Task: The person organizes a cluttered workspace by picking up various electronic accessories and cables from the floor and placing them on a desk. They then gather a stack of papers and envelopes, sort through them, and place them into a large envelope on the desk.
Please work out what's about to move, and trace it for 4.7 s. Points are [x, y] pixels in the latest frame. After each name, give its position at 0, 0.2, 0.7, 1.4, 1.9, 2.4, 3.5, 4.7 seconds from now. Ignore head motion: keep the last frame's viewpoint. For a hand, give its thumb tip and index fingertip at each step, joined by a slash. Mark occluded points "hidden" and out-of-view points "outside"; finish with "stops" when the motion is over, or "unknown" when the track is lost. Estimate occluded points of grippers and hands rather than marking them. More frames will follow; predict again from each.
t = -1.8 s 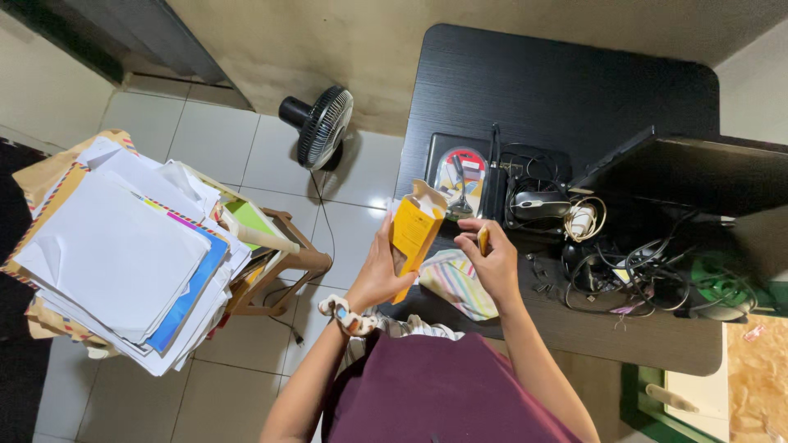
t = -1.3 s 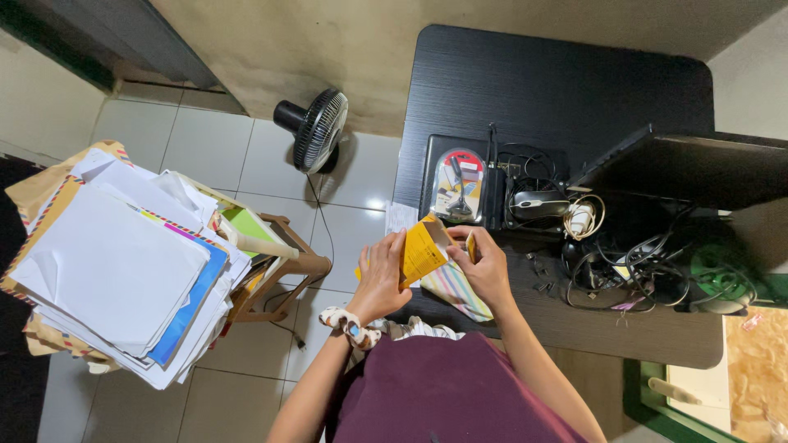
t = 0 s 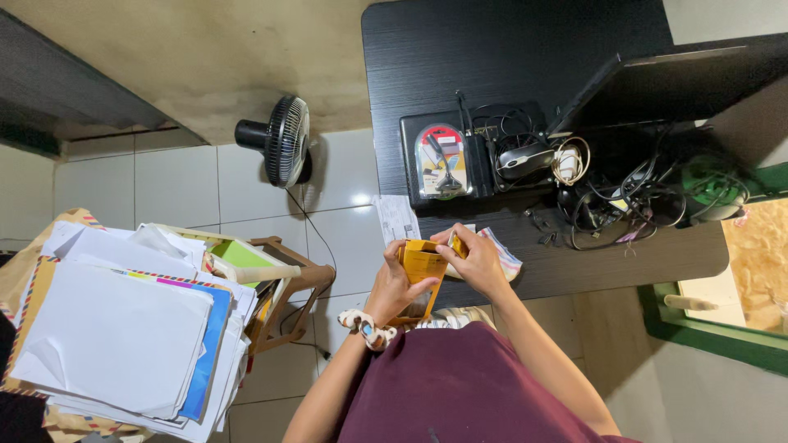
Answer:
yellow cardboard box: [420, 276] [421, 276] [419, 262] [474, 261] [508, 256] [509, 254] [521, 224] [522, 228]
small yellow and white tube: [457, 244] [453, 251] [467, 242] [543, 251] [581, 244] [586, 253] [579, 228] [574, 243]
left hand: [437, 280]/[404, 243] [438, 284]/[403, 243] [456, 273]/[434, 228] [541, 275]/[533, 224] [582, 266]/[570, 215] [588, 272]/[598, 221] [522, 241]/[507, 214] [526, 244]/[513, 227]
right hand: [438, 248]/[442, 243] [437, 253]/[438, 242] [451, 245]/[457, 237] [547, 253]/[547, 243] [599, 244]/[603, 238] [600, 264]/[608, 250] [587, 225]/[594, 223] [590, 245]/[596, 221]

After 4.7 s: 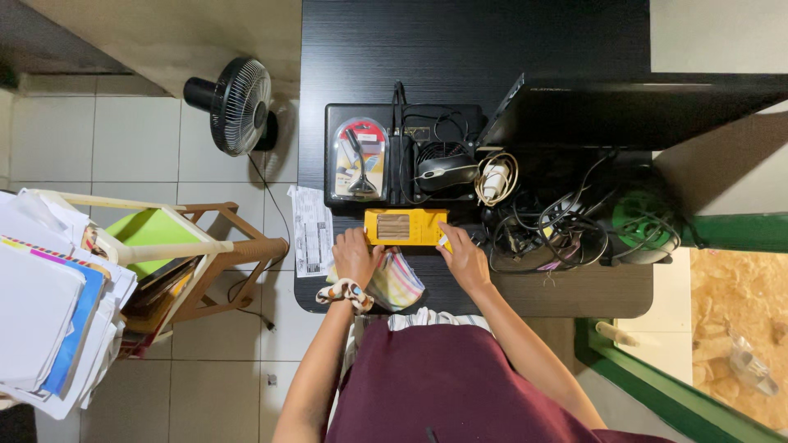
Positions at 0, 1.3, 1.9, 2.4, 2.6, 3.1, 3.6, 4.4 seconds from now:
yellow cardboard box: [405, 226] [424, 224] [415, 228] stops
small yellow and white tube: [445, 242] [413, 222] stops
pastel striped cloth: [394, 281] [394, 281] [335, 276] [385, 272] [393, 268] [457, 263] stops
bundle of documents with green and blue booklet: [31, 314] [31, 314] [31, 314] [31, 314] [31, 314] [31, 314] [31, 314] outside
left hand: [380, 247]/[363, 231] [394, 244]/[376, 221] [319, 266]/[301, 250] [317, 277]/[299, 263] [314, 283]/[297, 267] [161, 394]/[144, 387] outside [3, 393]/[2, 402]
right hand: [438, 248]/[442, 224] [426, 238]/[417, 221] [344, 297]/[338, 266] [391, 290]/[372, 279] [370, 301]/[356, 279] [180, 390]/[159, 375] [52, 363]/[40, 350] [58, 303]/[78, 267]

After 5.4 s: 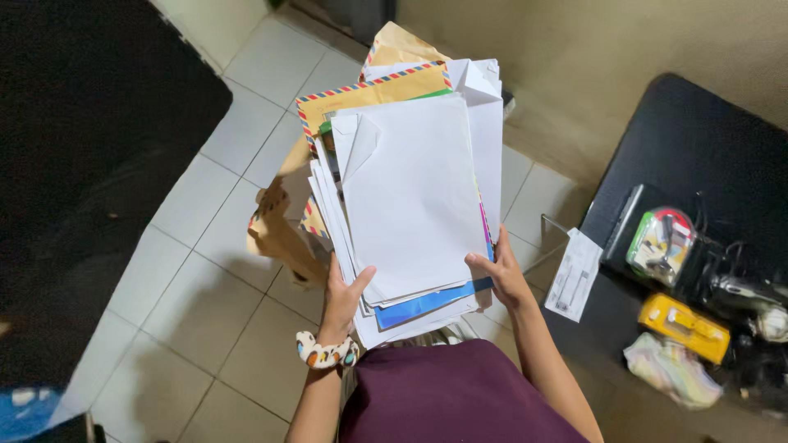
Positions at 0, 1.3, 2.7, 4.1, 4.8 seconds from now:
bundle of documents with green and blue booklet: [410, 203] [707, 290] [614, 252] [639, 285] [680, 303]
large brown airmail envelope: [373, 96] outside [689, 173] [732, 220] outside
white papers with folded corner: [483, 135] outside outside outside outside
crumpled brown envelopes: [400, 49] outside hidden [746, 193] [746, 193]
left hand: [372, 269]/[357, 244] [622, 305]/[605, 277] [575, 298]/[578, 300] [551, 288]/[533, 244] [585, 268]/[578, 252]
right hand: [468, 257]/[482, 219] [717, 363]/[730, 337] [664, 284]/[669, 246] [608, 311]/[627, 276] [603, 330]/[612, 278]

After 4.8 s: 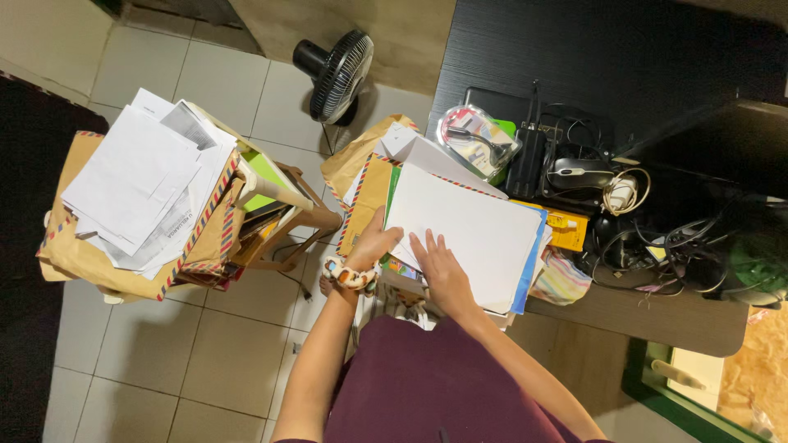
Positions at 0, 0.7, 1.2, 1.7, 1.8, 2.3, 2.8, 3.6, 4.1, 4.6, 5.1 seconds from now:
bundle of documents with green and blue booklet: [465, 237] [499, 202] [452, 194] [440, 202] [441, 190] [500, 193] [520, 209] [507, 211] [359, 206] [216, 256] [119, 295]
stack of blank white sheets: hidden [452, 289] [452, 289] [452, 289] [452, 289] [452, 289] [433, 245] [416, 256] [220, 250] [132, 289] [115, 247]
left hand: [401, 226]/[398, 208] [405, 226]/[389, 182] [399, 212]/[392, 194] [398, 209]/[389, 194] [397, 208]/[388, 194] [386, 227]/[372, 213] [401, 233]/[386, 220] [397, 238]/[400, 229] [221, 268]/[228, 263] [173, 304]/[108, 316] [167, 296]/[127, 284]
right hand: [428, 281]/[412, 233] [545, 217]/[551, 195] [488, 213]/[491, 196] [470, 217]/[475, 209] [471, 214]/[477, 204] [529, 218]/[536, 200] [543, 236]/[551, 221] [530, 236]/[538, 222] [420, 220]/[429, 187] [319, 237]/[319, 206] [258, 245]/[263, 219]

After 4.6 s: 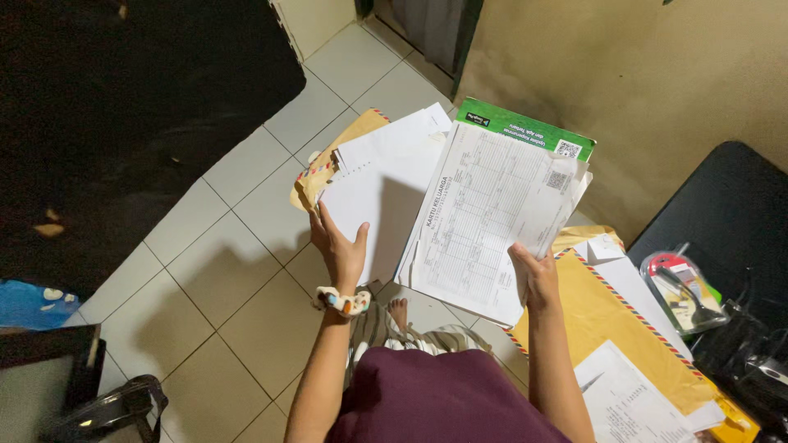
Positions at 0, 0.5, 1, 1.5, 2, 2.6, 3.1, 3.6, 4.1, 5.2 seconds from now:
bundle of documents with green and blue booklet: [495, 212] [436, 200] [477, 172] stops
stack of blank white sheets: [382, 197] [375, 159] stops
large brown airmail envelope: [603, 338] [603, 338] [603, 338] [603, 338] [724, 321] [711, 330] [711, 330] [711, 330] [711, 330] [721, 316]
small printed paper slips: [630, 400] [630, 400] [630, 400] [665, 381] [678, 376] [728, 313] [779, 358] outside [779, 375] [776, 417]
left hand: [364, 226]/[323, 205] [372, 217]/[348, 191] [474, 254]/[477, 237] [516, 300]/[515, 270] [561, 310]/[560, 282] [599, 291]/[599, 273] [628, 327]/[629, 317] [628, 320]/[636, 308] [640, 322]/[642, 306] [634, 328]/[637, 319]
right hand: [516, 246]/[522, 222] [455, 222]/[462, 205] [500, 268]/[510, 252] [594, 360]/[627, 346] [602, 346]/[621, 332] [665, 339]/[648, 322] [668, 372]/[675, 363] [668, 366]/[679, 359] [698, 377]/[704, 374] [703, 413]/[710, 389]

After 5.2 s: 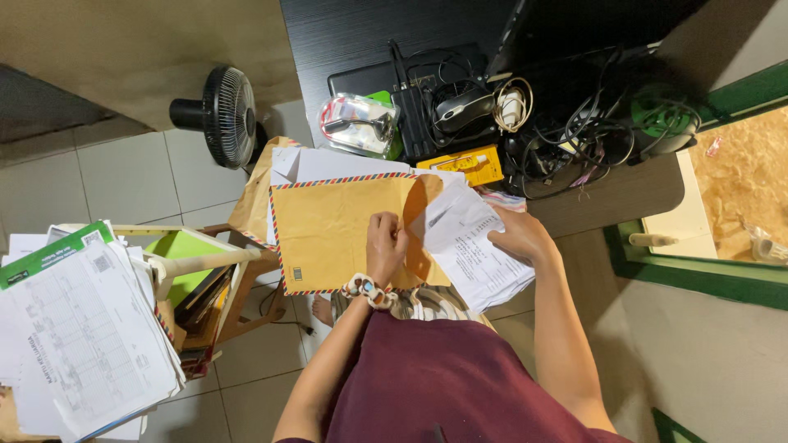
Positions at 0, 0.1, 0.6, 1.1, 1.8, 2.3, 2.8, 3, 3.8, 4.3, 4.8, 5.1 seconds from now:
large brown airmail envelope: [357, 234] [357, 235] [339, 241] [349, 256] [279, 276] [237, 291] [269, 295] [274, 290] [272, 292] [272, 291] [275, 301] [314, 264]
small printed paper slips: [474, 244] [471, 244] [443, 247] [422, 252] hidden hidden hidden hidden hidden hidden hidden hidden
white papers with folded corner: [345, 166] [345, 166] [345, 166] [345, 166] [345, 166] [352, 232] [359, 238] [357, 235] [351, 248] [355, 254] [385, 235] [429, 206]
left hand: [400, 230]/[396, 222] [400, 236]/[396, 225] [384, 242]/[381, 236] [390, 254]/[386, 250] [289, 267]/[285, 267] [250, 283]/[245, 285] [292, 285]/[290, 282] [294, 281]/[292, 279] [296, 278]/[294, 276] [297, 277]/[295, 275] [286, 279]/[283, 276] [351, 243]/[347, 242]
right hand: [493, 236]/[488, 208] [483, 233]/[480, 209] [463, 242]/[463, 215] [424, 253]/[431, 236] [432, 238]/[429, 229] [383, 285]/[380, 279] [410, 220]/[416, 191] [408, 219]/[414, 197] [402, 226]/[397, 211] [400, 231]/[397, 217] [453, 229]/[444, 203] [499, 223]/[502, 192]

